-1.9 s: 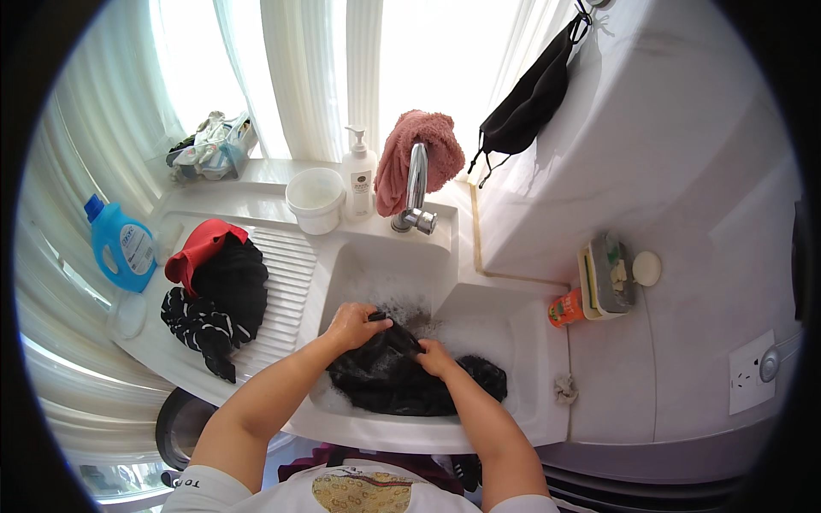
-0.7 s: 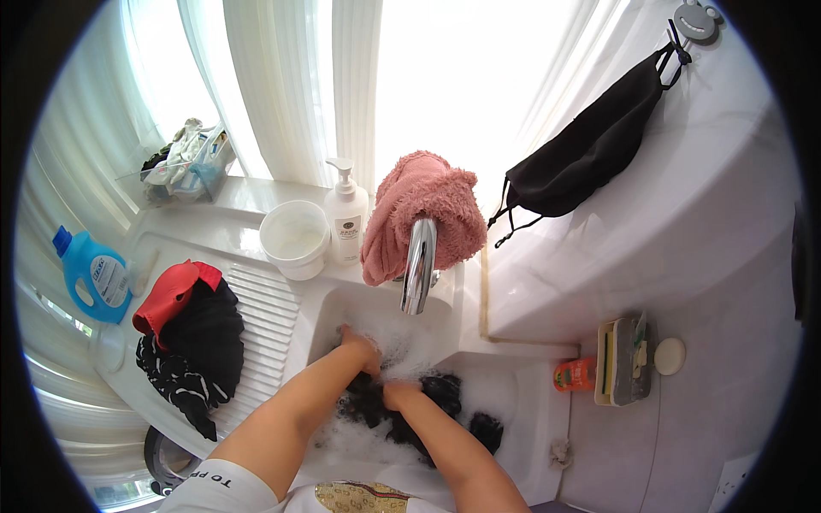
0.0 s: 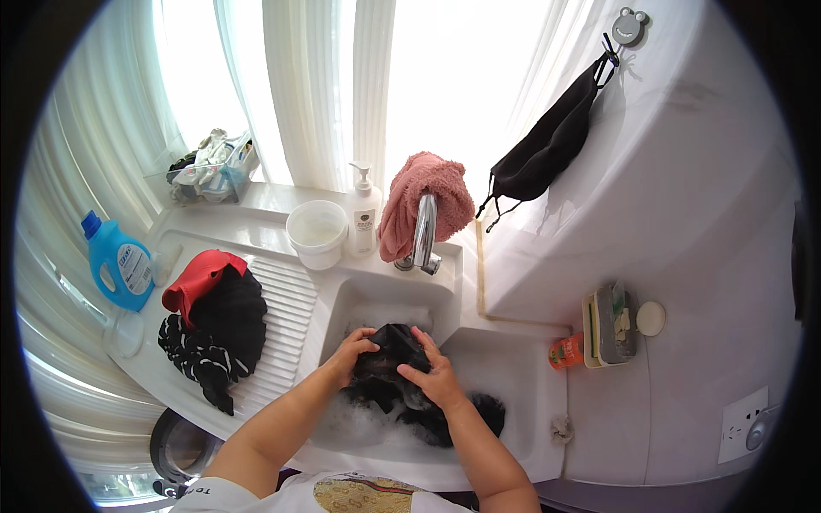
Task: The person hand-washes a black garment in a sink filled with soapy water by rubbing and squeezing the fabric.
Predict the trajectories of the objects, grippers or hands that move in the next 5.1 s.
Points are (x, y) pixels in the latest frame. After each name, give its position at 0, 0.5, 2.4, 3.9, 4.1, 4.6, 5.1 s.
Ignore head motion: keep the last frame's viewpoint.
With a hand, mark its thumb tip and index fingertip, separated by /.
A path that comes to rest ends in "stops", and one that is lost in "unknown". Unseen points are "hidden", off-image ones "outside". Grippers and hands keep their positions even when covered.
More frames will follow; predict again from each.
black garment: (395, 378) (428, 402) (408, 397) (416, 387) (399, 370) (402, 405) (429, 387)
left hand: (377, 339)/(381, 335) (380, 349)/(385, 359) (384, 358)/(390, 363) (355, 347)/(348, 339) (347, 318)/(341, 308) (372, 348)/(361, 333) (376, 328)/(381, 331)
right hand: (405, 363)/(414, 337) (388, 353)/(392, 364) (397, 349)/(399, 355) (469, 380)/(464, 378) (462, 346)/(448, 346) (392, 354)/(403, 353) (384, 344)/(389, 348)

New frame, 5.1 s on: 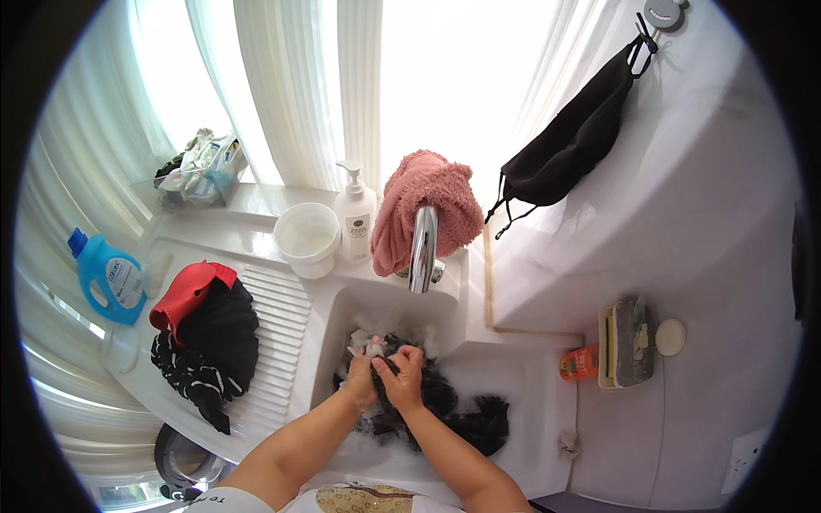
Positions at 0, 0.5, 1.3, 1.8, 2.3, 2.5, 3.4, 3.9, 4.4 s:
black garment: (430, 400) (426, 410) (393, 396) (430, 401) (432, 410) (432, 410) (410, 414) (430, 407) (430, 427)
left hand: (372, 339)/(379, 340) (373, 357)/(378, 363) (373, 341)/(358, 343) (376, 327)/(382, 342) (378, 345)/(385, 351) (388, 356)/(393, 361) (371, 355)/(360, 350) (373, 360)/(379, 365) (362, 380)/(373, 386)
right hand: (381, 357)/(387, 360) (372, 373)/(378, 379) (389, 350)/(405, 353) (378, 362)/(384, 366) (390, 360)/(395, 369) (404, 354)/(403, 362) (395, 362)/(400, 360) (385, 368)/(389, 366) (371, 394)/(377, 396)

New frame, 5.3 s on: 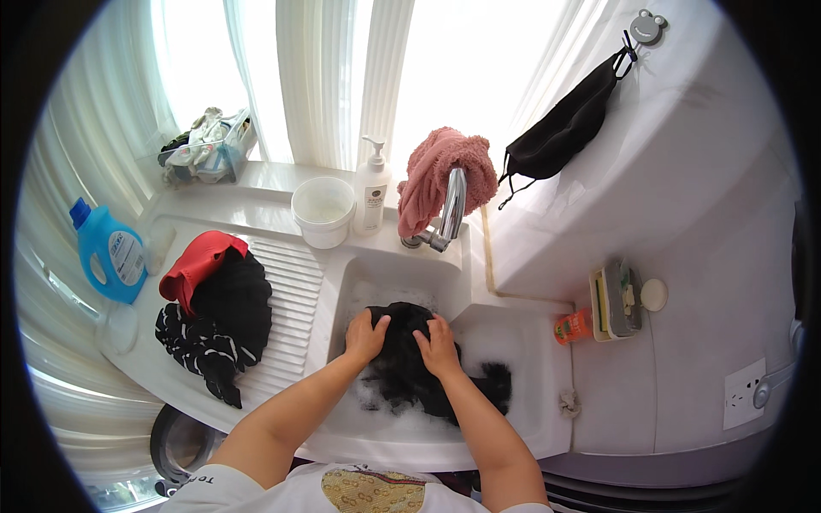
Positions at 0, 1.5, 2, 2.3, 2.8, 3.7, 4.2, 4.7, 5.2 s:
black garment: (405, 363) (409, 368) (411, 377) (441, 370) (430, 375) (430, 369) (439, 373) (403, 373) (422, 389)
left hand: (387, 317)/(376, 318) (399, 315)/(400, 323) (383, 312)/(376, 317) (392, 314)/(398, 322) (379, 314)/(390, 325) (382, 306)/(389, 313) (394, 313)/(398, 323) (376, 374)/(361, 358) (404, 393)/(399, 382)
right hand: (416, 334)/(427, 325) (415, 313)/(420, 321) (394, 324)/(398, 321) (402, 317)/(405, 326) (381, 330)/(385, 337) (371, 336)/(380, 326) (404, 321)/(404, 327) (424, 363)/(432, 345) (441, 380)/(435, 365)

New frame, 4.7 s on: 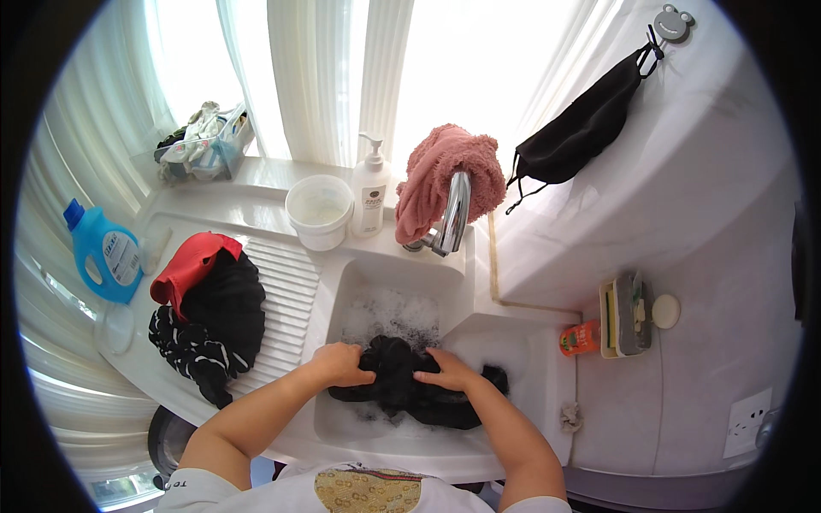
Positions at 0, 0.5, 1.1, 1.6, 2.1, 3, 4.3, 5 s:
black garment: (400, 378) (420, 394) (415, 374) (400, 368) (398, 369) (422, 378) (434, 377) (409, 381)
left hand: (371, 381)/(356, 363) (401, 400)/(395, 387) (391, 395)/(389, 366) (384, 321)/(370, 305) (366, 316)/(368, 314) (378, 319)/(388, 335) (389, 317)/(398, 325) (376, 365)/(366, 354)
right hand: (422, 368)/(431, 349) (439, 385)/(434, 369) (453, 328)/(450, 323) (403, 319)/(416, 303) (397, 331)/(394, 324) (371, 334)/(379, 341) (393, 330)/(396, 334) (425, 328)/(423, 319)

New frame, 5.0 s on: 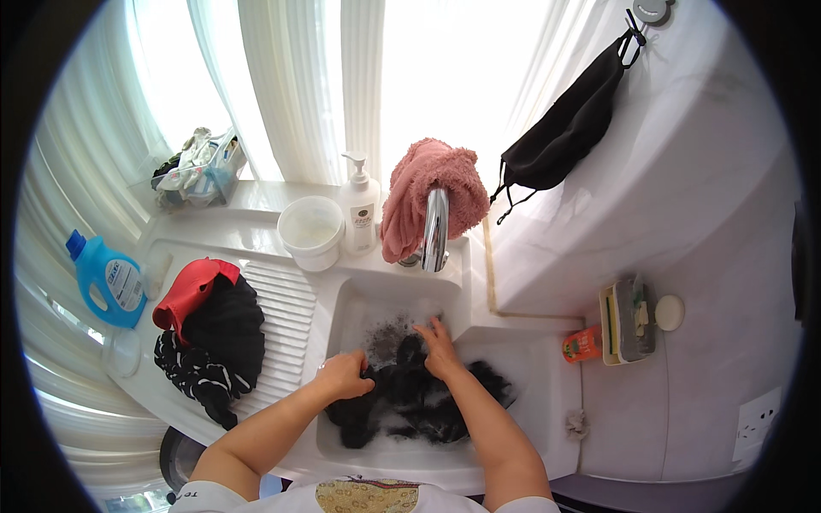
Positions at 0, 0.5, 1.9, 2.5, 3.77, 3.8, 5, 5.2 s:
black garment: (410, 395) (405, 376) (391, 366) (399, 368) (401, 393) (395, 393) (405, 385) (425, 388)
left hand: (375, 381)/(366, 371) (378, 367)/(376, 348) (350, 326)/(361, 318) (377, 324)/(360, 298) (385, 343)/(392, 350) (380, 343)/(389, 350) (383, 324)/(391, 329) (369, 318)/(380, 330)
right hand: (425, 342)/(422, 333) (430, 325)/(433, 314) (412, 336)/(414, 336) (415, 321)/(428, 330) (399, 335)/(398, 345) (392, 339)/(392, 347) (403, 347)/(404, 332) (383, 356)/(386, 351)

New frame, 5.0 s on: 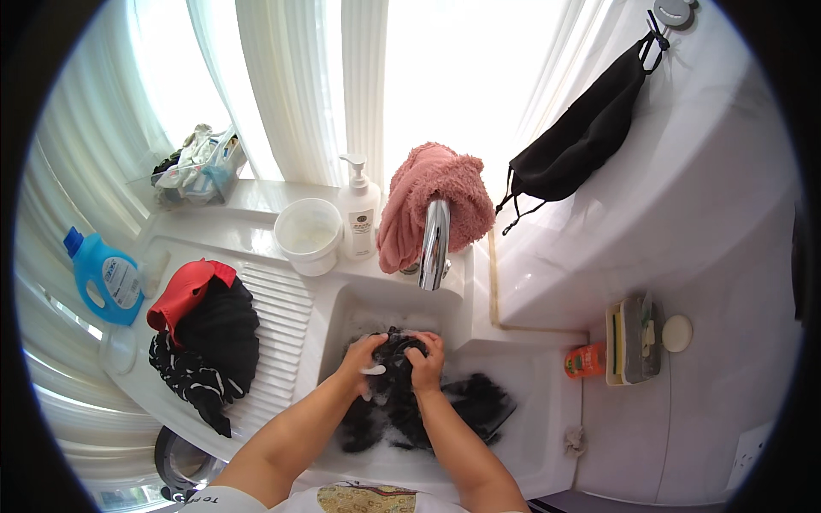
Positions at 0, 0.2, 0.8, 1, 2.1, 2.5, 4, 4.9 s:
black garment: (400, 395) (420, 399) (421, 405) (398, 393) (390, 409) (387, 396) (387, 396) (390, 383)
left hand: (379, 333)/(388, 338) (365, 326)/(376, 338) (370, 334)/(382, 347) (371, 339)/(369, 348) (370, 358)/(368, 343) (368, 330)/(364, 326) (366, 326)/(357, 322) (377, 328)/(357, 320)
right hand: (399, 356)/(400, 341) (378, 365)/(382, 360) (375, 347)/(381, 353) (399, 317)/(402, 324) (391, 375)/(386, 358) (401, 361)/(403, 344) (385, 349)/(403, 332) (398, 336)/(418, 317)

